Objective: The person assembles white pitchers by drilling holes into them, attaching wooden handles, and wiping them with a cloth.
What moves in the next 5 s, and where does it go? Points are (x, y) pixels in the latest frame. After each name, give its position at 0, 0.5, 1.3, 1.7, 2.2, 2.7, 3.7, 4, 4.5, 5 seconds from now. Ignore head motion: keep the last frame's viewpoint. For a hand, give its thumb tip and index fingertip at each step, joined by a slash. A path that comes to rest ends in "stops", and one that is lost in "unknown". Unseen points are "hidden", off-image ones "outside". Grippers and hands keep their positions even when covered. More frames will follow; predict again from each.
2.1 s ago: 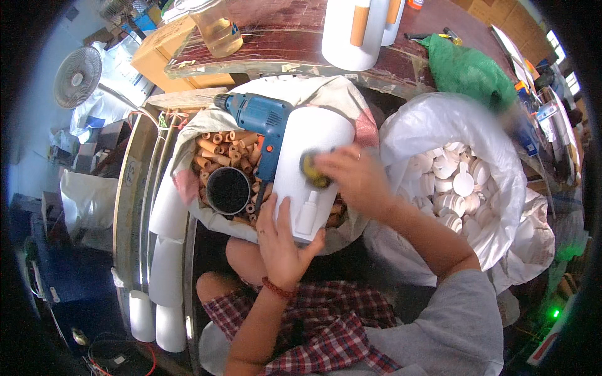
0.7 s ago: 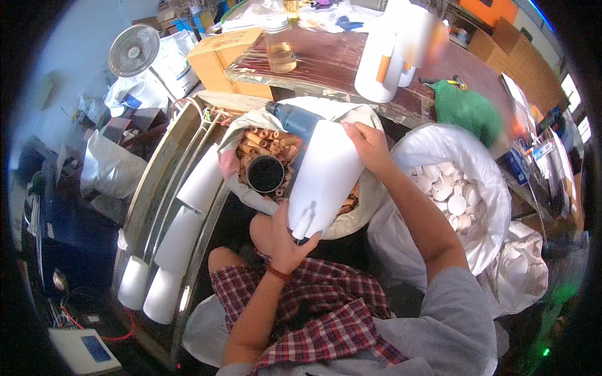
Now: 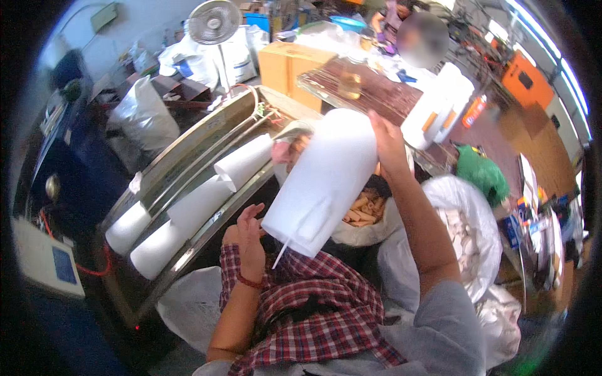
white plastic pitcher: (322, 180) (308, 180) (211, 224) (192, 310) (201, 314) (163, 197) (207, 146) stops
white plastic pitcher: (128, 227) (128, 227) (128, 227) (128, 227) (128, 227) (128, 227) (117, 238) (114, 245) (110, 228) (141, 178)
dark wiping cloth: hidden (377, 184) (377, 184) (377, 184) (377, 184) (377, 184) (377, 184) (377, 184) (367, 179) (379, 159)
left hand: (256, 218)/(254, 205) (255, 224)/(252, 212) (169, 258)/(177, 246) (179, 335)/(184, 322) (193, 333)/(195, 319) (139, 229)/(143, 224) (138, 238)/(136, 239) (116, 262)/(110, 259) (98, 239)/(85, 235) (128, 195)/(124, 197)
right hand: (372, 118)/(361, 129) (313, 173)/(299, 170) (242, 199)/(248, 168) (192, 303)/(183, 270) (207, 334)/(177, 315) (219, 190)/(223, 172) (231, 221)/(228, 216) (230, 218)/(228, 214) (363, 183)/(364, 167) (380, 161)/(379, 151)

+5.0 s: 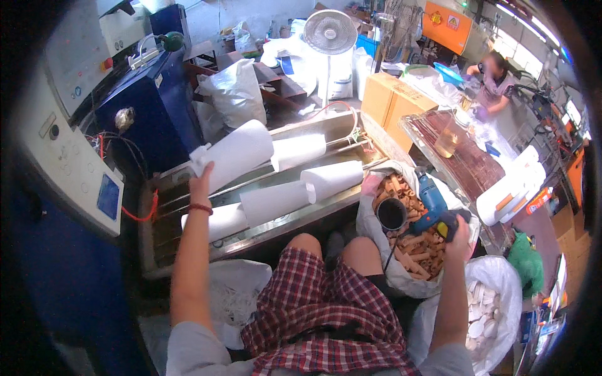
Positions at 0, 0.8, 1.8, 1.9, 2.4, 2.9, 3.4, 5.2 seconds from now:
white plastic pitcher: (233, 155) (261, 164) (361, 246) (346, 265) (331, 276) (321, 275) (298, 284) (362, 292)
dark wiping cloth: (452, 223) (237, 171) (420, 236) (423, 260) stops
wooden handle: hidden hidden hidden hidden hidden (384, 238) (307, 272) (291, 279)
left hand: (210, 165)/(203, 164) (237, 198)/(233, 195) (272, 244)/(272, 235) (268, 259)/(267, 253) (271, 281)/(260, 272) (276, 288)/(267, 269) (284, 287)/(274, 270) (294, 280)/(292, 266)
right hand: (452, 225)/(454, 215) (249, 185)/(244, 172) (418, 230)/(423, 221) (425, 246)/(429, 239) (444, 239)/(447, 237) (398, 244)/(397, 232) (320, 277)/(314, 262) (344, 278)/(348, 263)

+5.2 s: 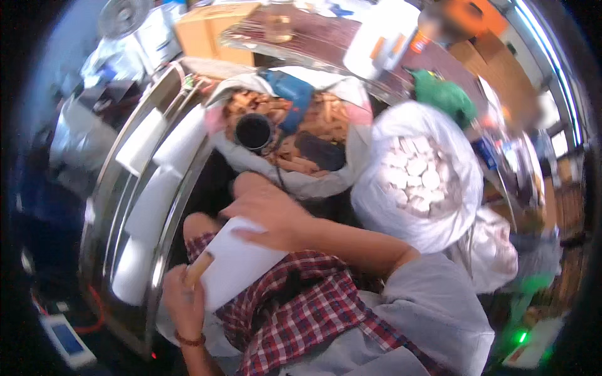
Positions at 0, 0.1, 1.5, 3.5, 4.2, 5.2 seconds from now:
white plastic pitcher: (237, 260) (235, 252) (157, 209) (143, 228) (138, 239) (131, 243)
wooden handle: (198, 270) (189, 262) (173, 251) (168, 272) (164, 278) (160, 285)
white pitcher lid: hidden hidden (307, 133) (170, 223) (156, 240) (169, 217)
left hand: (200, 269)/(188, 257) (190, 273)/(179, 258) (164, 247)/(167, 245) (155, 268)/(154, 259) (151, 275)/(153, 264) (146, 280)/(145, 269)
right hand: (235, 238)/(226, 219) (258, 215)/(252, 196) (314, 147)/(307, 120) (177, 248)/(165, 198) (180, 235)/(150, 241) (181, 212)/(171, 193)

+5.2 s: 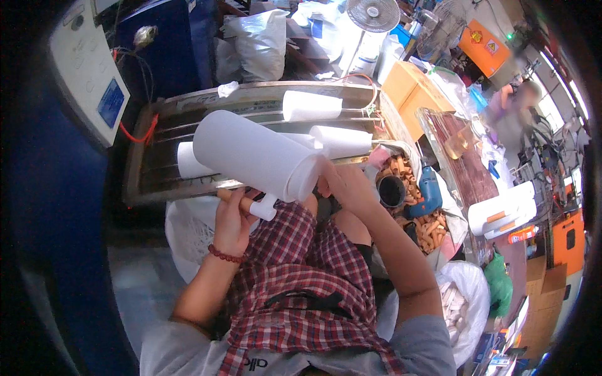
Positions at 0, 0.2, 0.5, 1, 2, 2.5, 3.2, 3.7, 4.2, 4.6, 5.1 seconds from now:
white plastic pitcher: (254, 155) (249, 155) (249, 153) (268, 197) (303, 251) (303, 251) (303, 251) (303, 251) (303, 251) (303, 251) (271, 249)
blue electric drill: (429, 190) (429, 190) (429, 190) (429, 190) (433, 193) (444, 207) (374, 236) stops
wooden handle: (234, 200) (230, 200) (231, 202) hidden hidden (296, 217) (296, 217) (296, 217) (296, 217) (296, 217) (263, 207)
small metal screw: hidden hidden hidden hidden hidden hidden (284, 186) (301, 186) (304, 189) (299, 189) (289, 207)
left hand: (240, 187)/(244, 181) (235, 189)/(239, 181) (240, 192)/(237, 187) (252, 178)/(260, 183) (387, 193)/(383, 190) (378, 173)/(376, 173) (280, 185)/(280, 180) (295, 184)/(297, 178) (296, 186)/(298, 182) (302, 187)/(298, 180) (264, 206)/(258, 212)
right hand: (320, 184)/(325, 167) (316, 186)/(328, 157) (303, 199)/(311, 179) (383, 227)/(378, 216) (430, 201)/(421, 200) (439, 218)/(430, 216) (386, 259)/(372, 261) (387, 257)/(376, 255) (387, 258)/(377, 256) (388, 257)/(378, 255) (390, 254)/(380, 252)

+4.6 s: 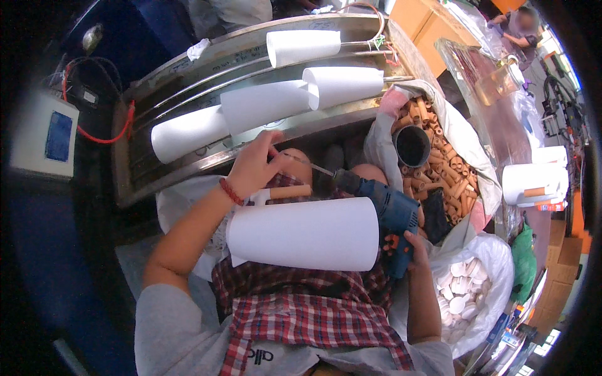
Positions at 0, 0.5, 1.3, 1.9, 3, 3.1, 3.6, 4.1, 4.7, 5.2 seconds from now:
white plastic pitcher: (303, 234) (266, 231) (263, 235) (264, 238) (284, 269) (297, 267) (306, 291) (335, 246) (455, 183) (519, 137)
blue electric drill: (393, 209) (388, 209) (388, 210) (386, 210) (398, 218) (408, 219) (471, 148) (459, 146) stops
wooden handle: (291, 192) (248, 185) (259, 180) (265, 184) (287, 214) (289, 218) (285, 273) (309, 278) hidden hidden
small metal screw: (290, 156) (285, 174) (288, 186) hidden hidden hidden hidden hidden hidden hidden
left hand: (290, 156)/(285, 146) (246, 186)/(244, 192) (256, 183)/(262, 179) (260, 190)/(261, 185) (268, 225)/(266, 211) (272, 228)/(270, 211) (277, 264)/(254, 250) (276, 249)/(261, 220) (143, 184)/(155, 160) (135, 226)/(133, 220)
right hand: (407, 233)/(396, 226) (410, 230)/(399, 222) (411, 231)/(398, 224) (411, 233)/(397, 224) (420, 251)/(410, 234) (435, 247)/(424, 230) (470, 164)/(461, 159) (427, 188)/(424, 177) (444, 150)/(432, 135) (514, 138)/(518, 137)

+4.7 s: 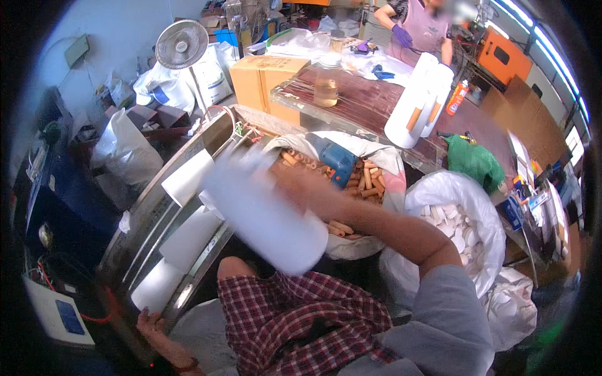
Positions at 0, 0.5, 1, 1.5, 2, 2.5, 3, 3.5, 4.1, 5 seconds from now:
white plastic pitcher: (263, 214) (381, 97) (437, 110) (420, 124) (420, 124) (420, 124) (420, 124) (420, 124) hidden hidden
white plastic pitcher: hidden hidden outside outside outside (200, 357) (216, 357) (148, 266) (163, 210) (161, 212)
white plastic pitcher: (232, 185) (232, 185) (232, 185) (232, 185) (232, 185) (232, 185) (232, 185) (232, 185) (232, 185) (210, 195)
left hand: (144, 323)/(144, 308) (165, 371)/(161, 368) outside (222, 375)/(217, 369) outside outside/(186, 371) (203, 354)/(211, 346) (126, 302)/(129, 291) (143, 219)/(135, 224) (223, 192)/(217, 187)
right hand: (285, 187)/(277, 184) (381, 101)/(383, 96) (390, 108)/(393, 103) (347, 164)/(341, 152) (277, 282)/(260, 276) (234, 369)/(210, 367) (237, 362)/(208, 361) (211, 285)/(196, 265) (222, 281)/(214, 273) (215, 297)/(208, 292)

